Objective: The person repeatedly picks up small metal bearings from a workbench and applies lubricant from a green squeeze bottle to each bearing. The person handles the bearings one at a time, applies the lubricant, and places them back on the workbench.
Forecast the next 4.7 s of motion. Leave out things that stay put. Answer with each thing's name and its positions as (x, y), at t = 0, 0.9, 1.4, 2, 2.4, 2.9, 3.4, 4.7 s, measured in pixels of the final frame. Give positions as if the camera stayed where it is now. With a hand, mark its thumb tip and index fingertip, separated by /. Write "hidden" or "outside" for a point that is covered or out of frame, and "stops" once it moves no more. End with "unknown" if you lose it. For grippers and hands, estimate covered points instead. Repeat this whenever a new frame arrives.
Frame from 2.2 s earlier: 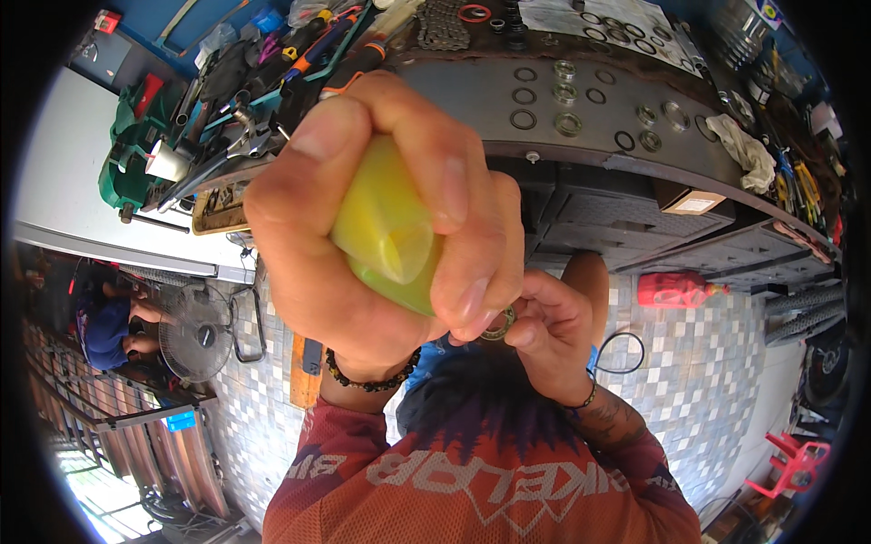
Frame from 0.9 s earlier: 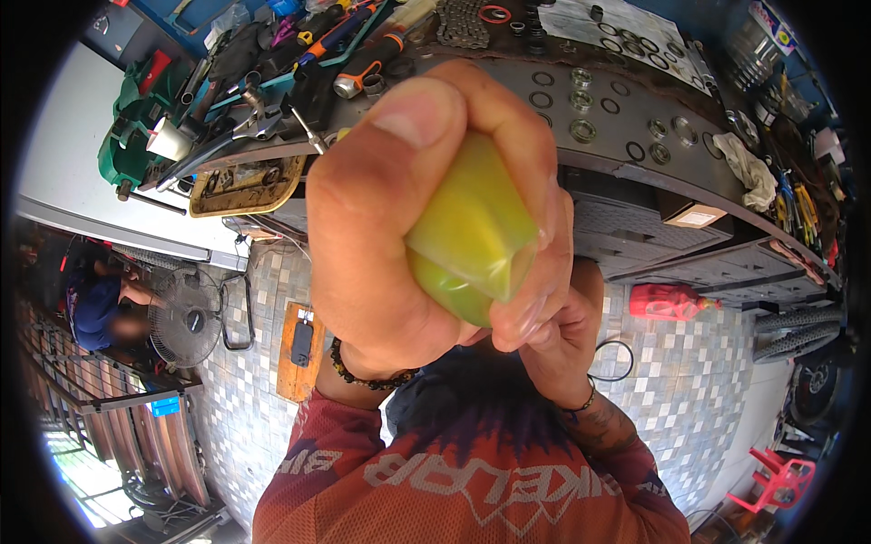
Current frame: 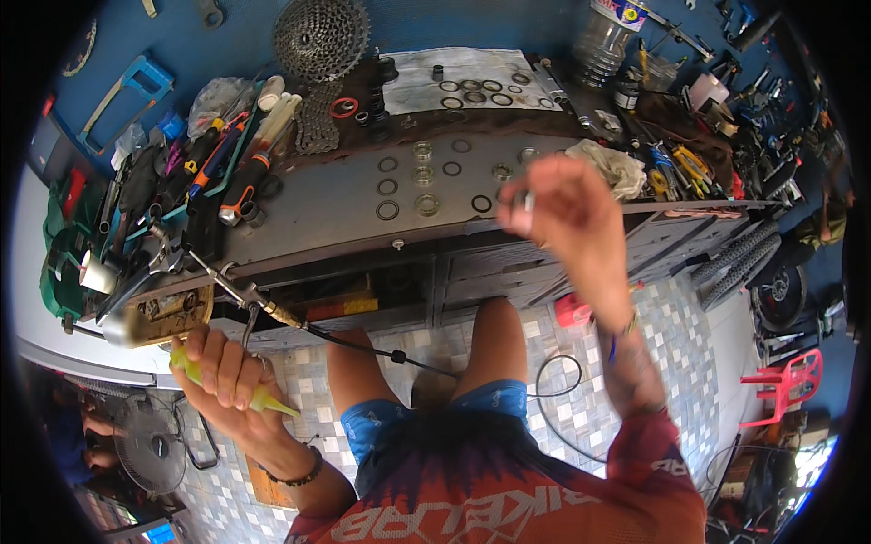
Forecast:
green lubricant squeeze bottle: (229, 382) (241, 391) (268, 378) (473, 335) (538, 328) hidden hidden (737, 297)
small metal bearing: (524, 203) (494, 145) stops
left hand: (176, 338)/(194, 355) (193, 356)/(212, 360) (233, 347)/(260, 316) (483, 330)/(469, 255) (563, 330)/(605, 313) (653, 321)/(675, 282) (549, 125)/(536, 114) (548, 169)/(530, 150)
right hand: (515, 224)/(533, 176) (532, 157)/(524, 131) (500, 165)/(487, 145) (490, 282)/(437, 265) (532, 272)/(451, 239) (569, 321)/(521, 337) (809, 267)/(795, 279) (776, 272)/(756, 289)

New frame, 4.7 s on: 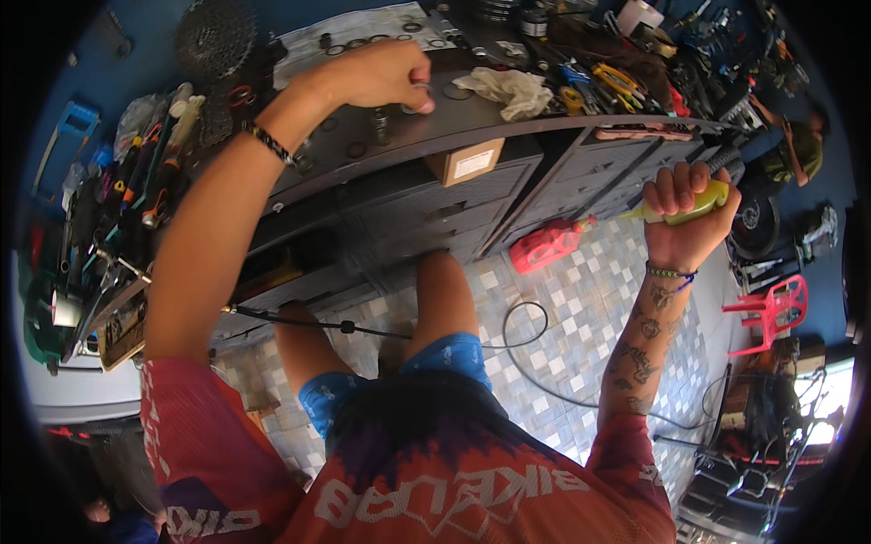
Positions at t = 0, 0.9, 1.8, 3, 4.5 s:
green lubricant squeeze bottle: (680, 204) (284, 252) (266, 241) (232, 270) (278, 265)
large metal ring bearing: (416, 101) (288, 340) (301, 344) (305, 342) (310, 343)
left hand: (428, 104)/(407, 90) (254, 352)/(279, 343) (262, 360)/(295, 304) (267, 360)/(297, 304) (269, 360)/(298, 308)
right hand: (726, 172)/(702, 191) (285, 155)/(275, 281) (263, 159)/(255, 280) (214, 172)/(233, 304) (257, 148)/(254, 259)

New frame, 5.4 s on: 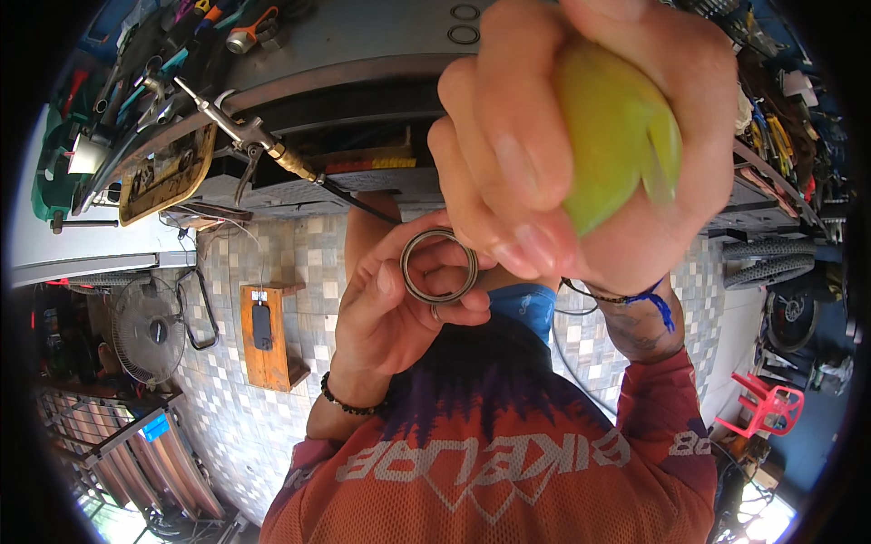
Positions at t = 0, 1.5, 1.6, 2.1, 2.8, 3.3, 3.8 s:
green lubricant squeeze bottle: (608, 136) (562, 116) (569, 116) (577, 115) (580, 119) (582, 122) (587, 122)
large metal ring bearing: (438, 267) (447, 253) (449, 253) (450, 253) (452, 252) stops
left hand: (363, 267)/(445, 210) (385, 254)/(454, 204) (387, 254)/(456, 204) (389, 253)/(456, 206) (395, 253)/(455, 204) stops
right hand: outside/(586, 135) outside/(523, 104) outside/(528, 108) (548, 2)/(538, 106) unknown

